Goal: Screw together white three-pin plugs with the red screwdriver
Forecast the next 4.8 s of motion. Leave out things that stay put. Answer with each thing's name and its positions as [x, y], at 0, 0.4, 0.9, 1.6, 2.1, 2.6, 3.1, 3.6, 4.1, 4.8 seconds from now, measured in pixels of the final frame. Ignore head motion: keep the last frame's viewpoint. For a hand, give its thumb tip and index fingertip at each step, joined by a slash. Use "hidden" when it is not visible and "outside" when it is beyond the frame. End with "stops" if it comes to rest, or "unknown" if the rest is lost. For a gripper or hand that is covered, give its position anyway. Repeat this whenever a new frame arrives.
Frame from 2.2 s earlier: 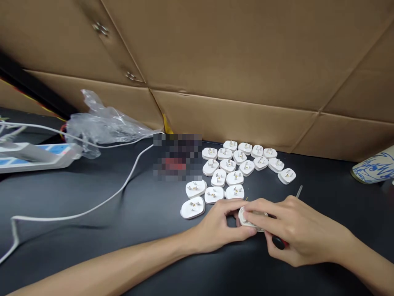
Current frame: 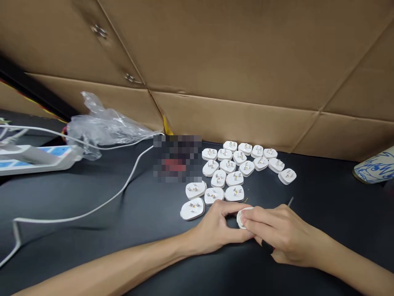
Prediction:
red-handled screwdriver: [290, 202] [288, 227] [344, 193] [304, 191] [305, 182] [303, 175] [303, 176] [303, 177] [300, 182] [321, 175]
white three-pin plug: [244, 219] [252, 217] [244, 211] [249, 216] [256, 226] stops
small brass screw: hidden hidden hidden [270, 213] [263, 207] stops
left hand: [254, 231]/[254, 234] [253, 232]/[259, 215] [246, 223]/[251, 207] [248, 230]/[257, 211] [256, 241]/[267, 217] [256, 241]/[267, 218] [255, 240]/[267, 219] [255, 240]/[266, 220] stops
right hand: [267, 229]/[242, 227] [268, 225]/[255, 212] [334, 171]/[331, 187] [296, 170]/[300, 194] [307, 154]/[302, 178] [291, 175]/[298, 170] [292, 174]/[298, 173] [293, 176]/[298, 174] [293, 191]/[293, 167] [316, 172]/[323, 159]

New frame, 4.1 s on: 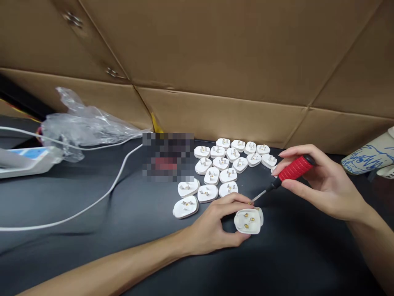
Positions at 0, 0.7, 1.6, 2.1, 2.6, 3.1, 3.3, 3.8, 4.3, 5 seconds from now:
red-handled screwdriver: [288, 173] [307, 166] [288, 175] [290, 182] [285, 179] [289, 187] [283, 168] [292, 173] [284, 162] [283, 166]
white three-pin plug: [247, 221] [248, 220] [248, 218] [248, 218] [248, 214] [250, 207] [252, 204] [253, 202] [249, 200] [252, 205]
small brass screw: [252, 201] [250, 199] [245, 210] [244, 212] [245, 216] [253, 210] hidden hidden hidden hidden
left hand: [248, 234]/[259, 215] [249, 235]/[259, 215] [249, 233]/[254, 221] [249, 232]/[253, 222] [253, 227]/[256, 214] [256, 218]/[257, 204] [257, 216]/[259, 202] [258, 214]/[259, 199] [255, 210]/[254, 201] [256, 218]/[258, 205]
right hand: [282, 182]/[282, 160] [302, 163]/[309, 150] [283, 178]/[287, 162] [283, 187]/[285, 164] [274, 181]/[275, 176] [285, 194]/[273, 183] [278, 174]/[279, 169] [288, 176]/[278, 169] [280, 164]/[278, 157] [281, 172]/[271, 158]

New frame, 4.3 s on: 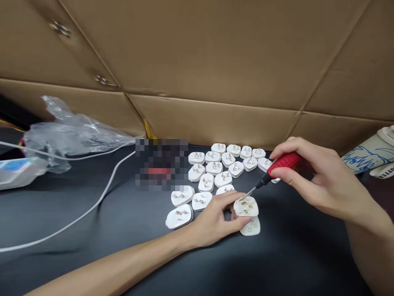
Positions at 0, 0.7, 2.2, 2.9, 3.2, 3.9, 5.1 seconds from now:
red-handled screwdriver: [277, 169] [277, 174] [275, 171] [269, 177] [272, 175] [274, 169] [270, 163]
left hand: [252, 218]/[251, 208] [253, 226]/[255, 212] [249, 219]/[251, 209] [250, 217]/[249, 208] [252, 217]/[251, 204] [249, 219]/[249, 212] [247, 215]/[248, 209]
right hand: [274, 171]/[271, 164] [275, 179]/[264, 165] [267, 176]/[271, 167] [268, 180]/[259, 172] [270, 180]/[254, 165] [271, 170]/[266, 159] [267, 160]/[269, 155]

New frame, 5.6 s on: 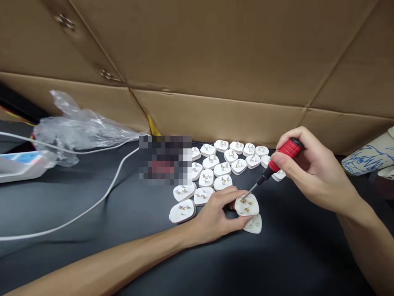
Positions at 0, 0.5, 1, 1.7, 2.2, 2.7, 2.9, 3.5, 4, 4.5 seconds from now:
red-handled screwdriver: [277, 163] [277, 164] [278, 164] [282, 171] [282, 171] [281, 168] [318, 160] [274, 177] [299, 162] [295, 163]
white three-pin plug: [247, 205] [247, 206] [246, 206] [248, 210] [250, 215] [246, 206] [245, 203] [247, 208] [251, 219] [252, 223]
left hand: [250, 214]/[252, 206] [249, 216]/[251, 209] [250, 216]/[250, 209] [251, 220]/[253, 208] [251, 224]/[254, 214] [248, 215]/[251, 203] [246, 214]/[251, 201] [247, 217]/[253, 202] [252, 231]/[262, 211] [254, 234]/[268, 209]
right hand: [272, 158]/[279, 153] [272, 162]/[275, 153] [276, 159]/[276, 157] [281, 180]/[269, 158] [282, 176]/[273, 161] [276, 170]/[281, 160] [312, 153]/[319, 145] [264, 182]/[269, 178] [289, 160]/[298, 155] [286, 160]/[294, 155]

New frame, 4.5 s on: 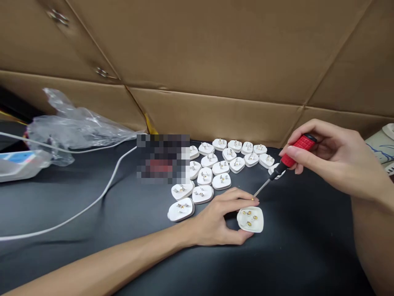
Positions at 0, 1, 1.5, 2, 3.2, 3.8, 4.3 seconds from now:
red-handled screwdriver: [291, 159] [286, 164] [295, 155] [284, 163] [299, 154] [284, 164] [279, 167]
white three-pin plug: [250, 220] [250, 221] [250, 216] [250, 217] [248, 214] stops
small brass screw: [254, 198] [254, 198] [253, 198] [253, 198] [246, 199] [244, 207] [243, 209]
left hand: [252, 230]/[265, 206] [252, 235]/[264, 211] [251, 230]/[263, 207] [251, 231]/[263, 208] [250, 226]/[259, 209] [253, 223]/[252, 215] [253, 223]/[253, 213]
right hand: [282, 156]/[290, 151] [289, 166]/[279, 156] [296, 153]/[289, 143] [284, 165]/[275, 157] [294, 156]/[300, 131] [281, 170]/[282, 146] [272, 176]/[275, 153]

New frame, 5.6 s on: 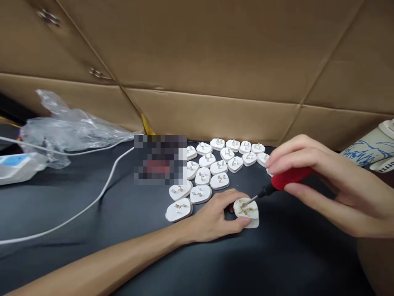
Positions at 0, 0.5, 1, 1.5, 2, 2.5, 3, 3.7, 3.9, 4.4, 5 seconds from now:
red-handled screwdriver: [282, 180] [280, 171] [278, 172] [275, 170] [271, 162] [270, 160] [273, 164] [273, 168] [276, 162] [276, 165] [278, 174]
white three-pin plug: [246, 209] [246, 208] [245, 205] [245, 204] [244, 202] stops
left hand: [248, 219]/[250, 207] [247, 218]/[249, 207] [248, 215]/[248, 204] [249, 214]/[248, 205] [248, 212]/[247, 205] [247, 212]/[247, 202] [247, 213]/[248, 201] [247, 211]/[248, 201] [248, 214]/[249, 202] [248, 213]/[249, 202] [247, 211]/[248, 201]
right hand: [280, 187]/[264, 174] [277, 177]/[274, 166] [275, 174]/[265, 165] [273, 171]/[269, 167] [268, 164]/[261, 151] [268, 158]/[265, 150] [270, 165]/[267, 158] [270, 171]/[267, 165] [270, 159]/[271, 156] [271, 166]/[264, 154] [278, 179]/[263, 164]

